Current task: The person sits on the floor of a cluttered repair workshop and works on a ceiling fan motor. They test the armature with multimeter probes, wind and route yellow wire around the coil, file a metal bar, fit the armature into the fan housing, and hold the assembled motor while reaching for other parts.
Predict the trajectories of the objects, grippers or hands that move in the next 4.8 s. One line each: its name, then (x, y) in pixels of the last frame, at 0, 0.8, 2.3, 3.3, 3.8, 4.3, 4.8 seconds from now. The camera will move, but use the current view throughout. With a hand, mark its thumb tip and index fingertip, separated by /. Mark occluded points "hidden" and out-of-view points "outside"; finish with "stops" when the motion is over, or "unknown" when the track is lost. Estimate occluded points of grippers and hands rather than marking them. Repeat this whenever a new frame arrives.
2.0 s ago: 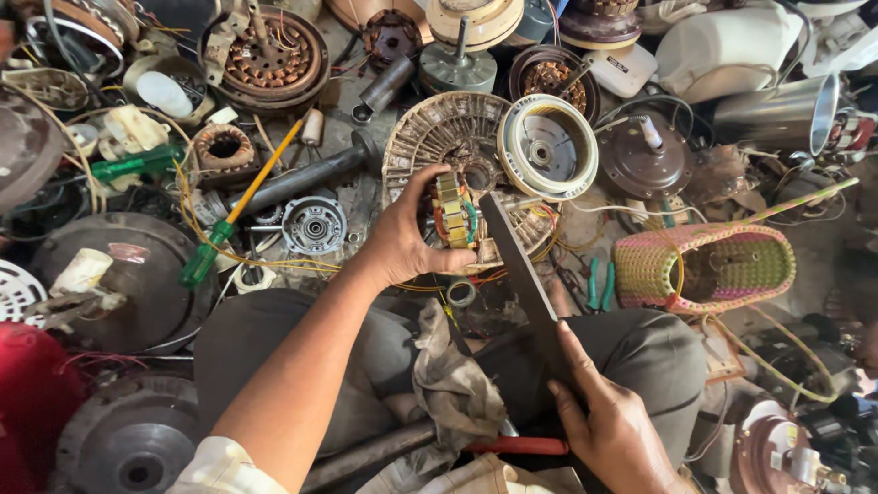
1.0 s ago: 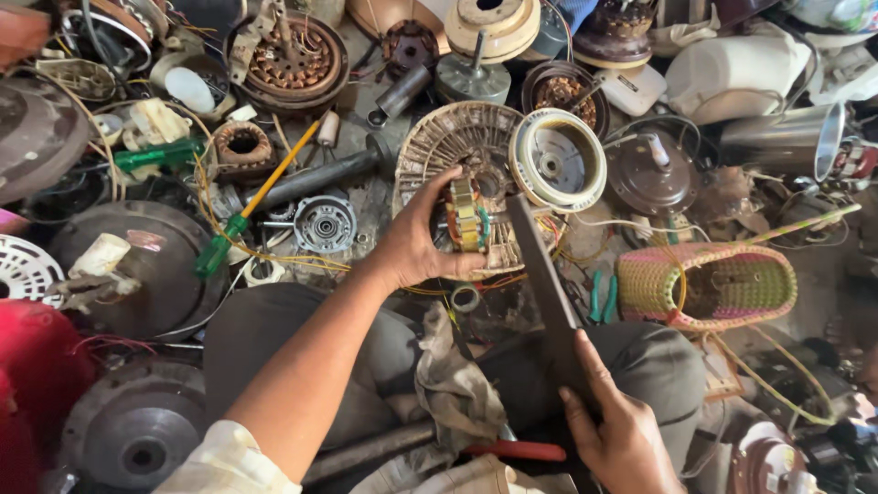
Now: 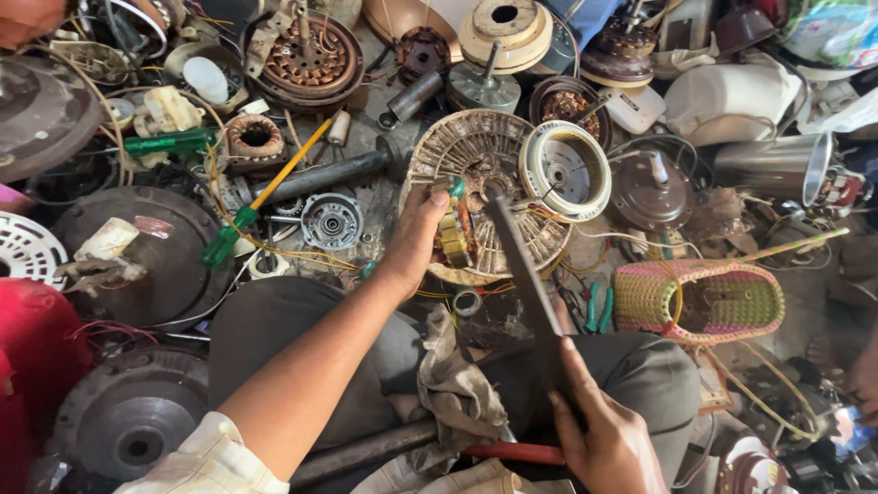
copper-wound fan armature with shaft: (454, 224) (456, 226) (450, 213) (443, 205) (442, 205) (427, 202) (434, 199)
long flat metal file: (535, 302) (546, 299) (554, 279) (525, 284) (554, 269) (544, 287) (523, 273)
left hand: (441, 197)/(451, 191) (446, 190)/(458, 190) (420, 178)/(464, 208) (402, 176)/(460, 210) (406, 178)/(462, 217) (395, 169)/(449, 206) (398, 171)/(450, 204)
right hand: (557, 403)/(570, 344) (565, 396)/(581, 337) (573, 375)/(593, 314) (549, 382)/(560, 320) (564, 367)/(593, 312) (559, 382)/(579, 325) (540, 372)/(557, 310)

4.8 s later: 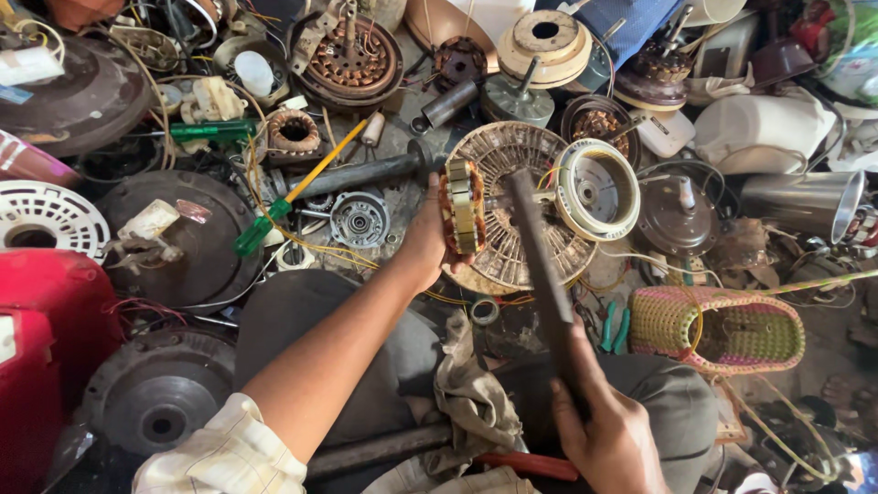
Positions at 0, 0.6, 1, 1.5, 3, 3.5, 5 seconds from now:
long flat metal file: (549, 288) (548, 286) (534, 285) (582, 278) (578, 271) (549, 274) (545, 274)
left hand: (432, 177)/(479, 214) (426, 178)/(473, 219) (424, 175)/(473, 212) (433, 182)/(473, 210) (441, 180)/(472, 212) (436, 183)/(459, 202) (440, 184)/(462, 212)
right hand: (559, 389)/(582, 329) (560, 385)/(584, 327) (557, 390)/(572, 329) (583, 380)/(616, 322) (579, 369)/(612, 312) (559, 376)/(584, 319) (560, 372)/(581, 311)

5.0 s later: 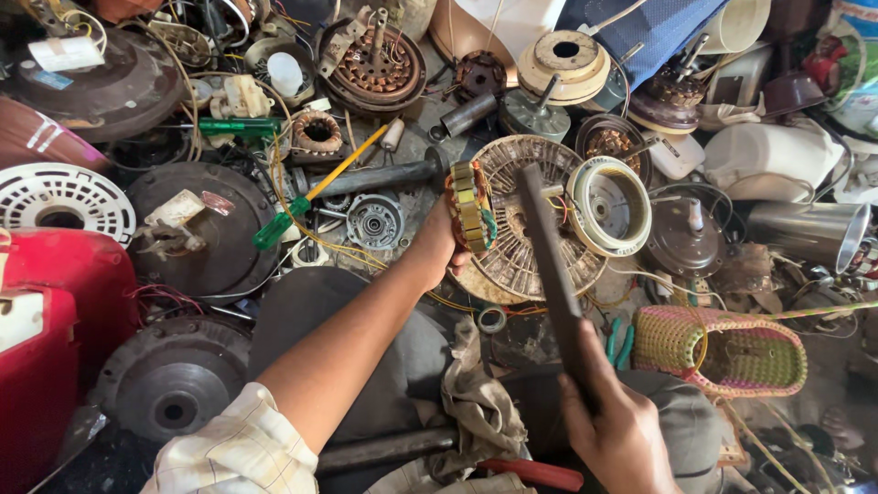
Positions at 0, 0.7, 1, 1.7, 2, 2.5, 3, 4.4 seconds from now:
copper-wound fan armature with shaft: (471, 207) (468, 210) (470, 211) (470, 213) (466, 211) (467, 213) (470, 213) (658, 326)
long flat metal file: (560, 285) (581, 283) (577, 277) (568, 285) (563, 282) (574, 296) (570, 406) (518, 401)
left hand: (459, 192)/(478, 221) (453, 190)/(481, 224) (456, 196)/(482, 226) (456, 193)/(488, 235) (447, 192)/(480, 227) (452, 195)/(480, 233) (474, 211)/(493, 242) (656, 262)/(649, 267)
right hand: (569, 383)/(594, 324) (586, 384)/(619, 326) (581, 379)/(616, 321) (580, 386)/(602, 326) (571, 383)/(598, 325) (579, 386)/(605, 328) (573, 453)/(582, 416) (690, 344)/(648, 292)

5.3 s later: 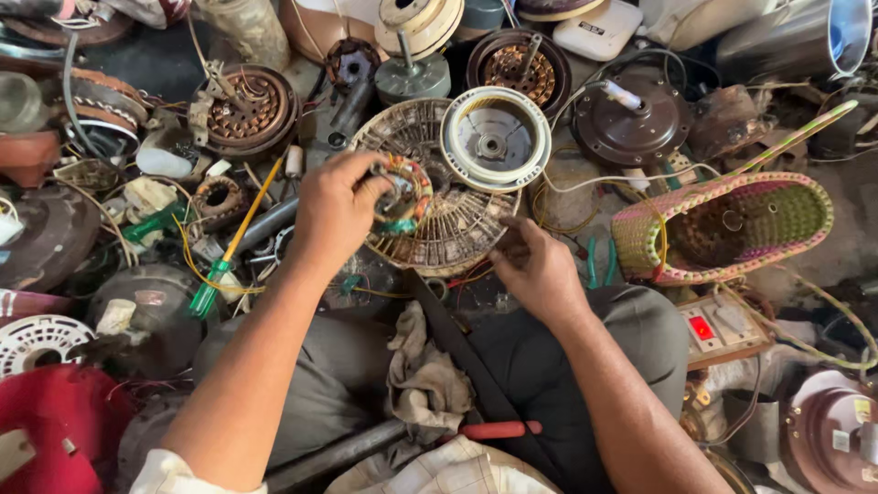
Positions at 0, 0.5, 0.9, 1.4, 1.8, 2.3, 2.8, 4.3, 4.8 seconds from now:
copper-wound fan armature with shaft: (399, 192) (392, 185) (391, 183) (378, 189) stops
yellow test probe lead: hidden hidden hidden hidden hidden (185, 271) (208, 281) (370, 266) (292, 218)
yellow test probe lead: hidden hidden hidden hidden hidden hidden hidden (374, 271) (402, 274)
left hand: (392, 182)/(387, 159) (389, 177)/(386, 149) (388, 186)/(372, 157) (231, 207)/(226, 194) (188, 252)/(184, 262) (197, 291)/(205, 271) (219, 282)/(231, 270) (364, 308)/(362, 302) (271, 242)/(269, 242)
right hand: (494, 259)/(504, 222) (435, 316)/(433, 302) (369, 307)/(355, 287) (409, 322)/(399, 305) (450, 340)/(447, 321) (745, 208)/(758, 203) (631, 304)/(624, 289) (402, 348)/(395, 320) (396, 306)/(385, 310)

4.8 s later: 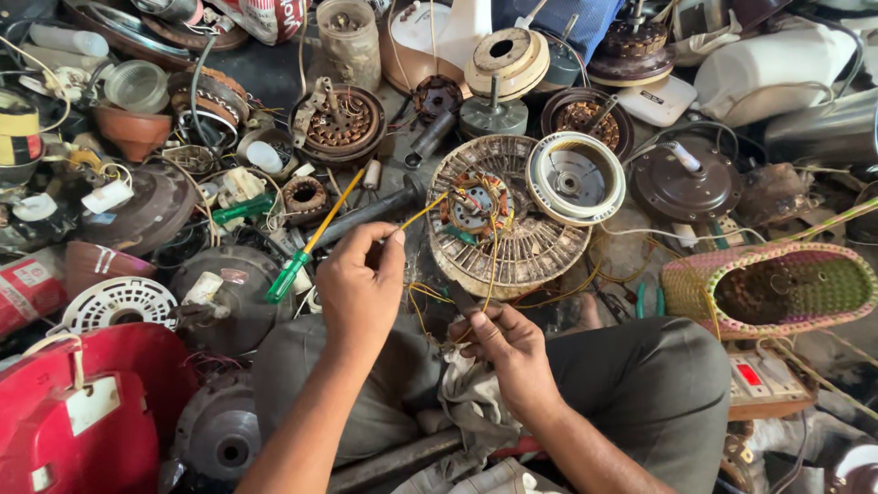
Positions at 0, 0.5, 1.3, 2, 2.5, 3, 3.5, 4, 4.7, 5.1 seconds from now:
yellow test probe lead: (416, 217) (416, 211) (416, 242) (418, 245) (420, 243) (418, 242) (418, 244) (424, 217) (425, 214) (418, 242)
left hand: (395, 235)/(391, 235) (401, 225)/(394, 224) (402, 256)/(394, 257) (402, 259)/(394, 261) (403, 257)/(394, 258) (404, 259)/(396, 259) (402, 260)/(394, 259) (406, 237)/(398, 234) (411, 228)/(405, 224) (400, 258)/(393, 256)

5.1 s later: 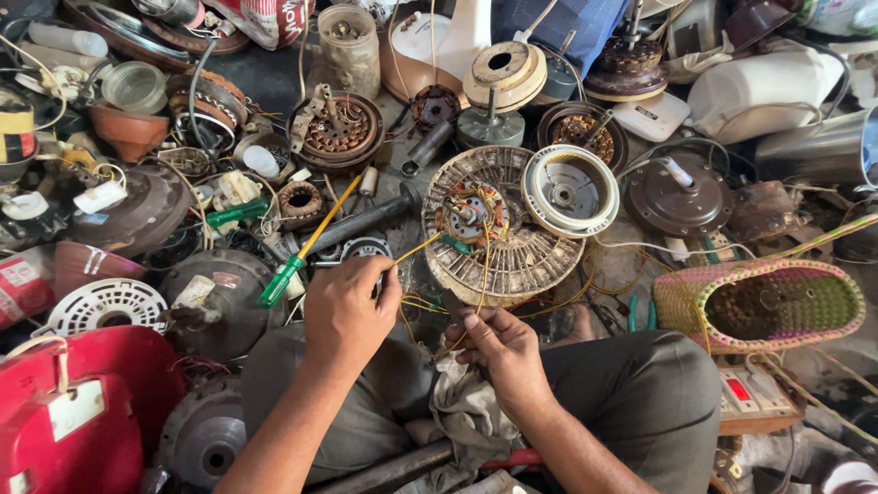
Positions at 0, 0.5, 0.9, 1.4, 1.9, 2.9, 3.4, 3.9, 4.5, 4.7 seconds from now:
yellow test probe lead: (413, 251) (414, 251) (413, 281) (287, 264) (272, 263) (258, 277) (275, 218) stops
yellow test probe lead: (483, 288) (484, 288) (444, 309) (317, 264) (301, 267) (272, 279) (294, 204) stops
left hand: (394, 268)/(388, 266) (395, 268)/(389, 266) (409, 311)/(407, 309) (337, 316)/(332, 318) (312, 311)/(312, 321) (305, 309)/(287, 301) (463, 272)/(432, 233) (457, 214)/(449, 185) (449, 204)/(447, 195) (434, 192)/(435, 192)
right hand: (474, 316)/(459, 317) (475, 317)/(460, 320) (447, 359)/(443, 349) (717, 373)/(734, 359) (716, 373)/(714, 365) (787, 382)/(814, 399) (836, 364)/(872, 358) (607, 293)/(613, 265) (597, 299)/(597, 276) (596, 299)/(595, 277)

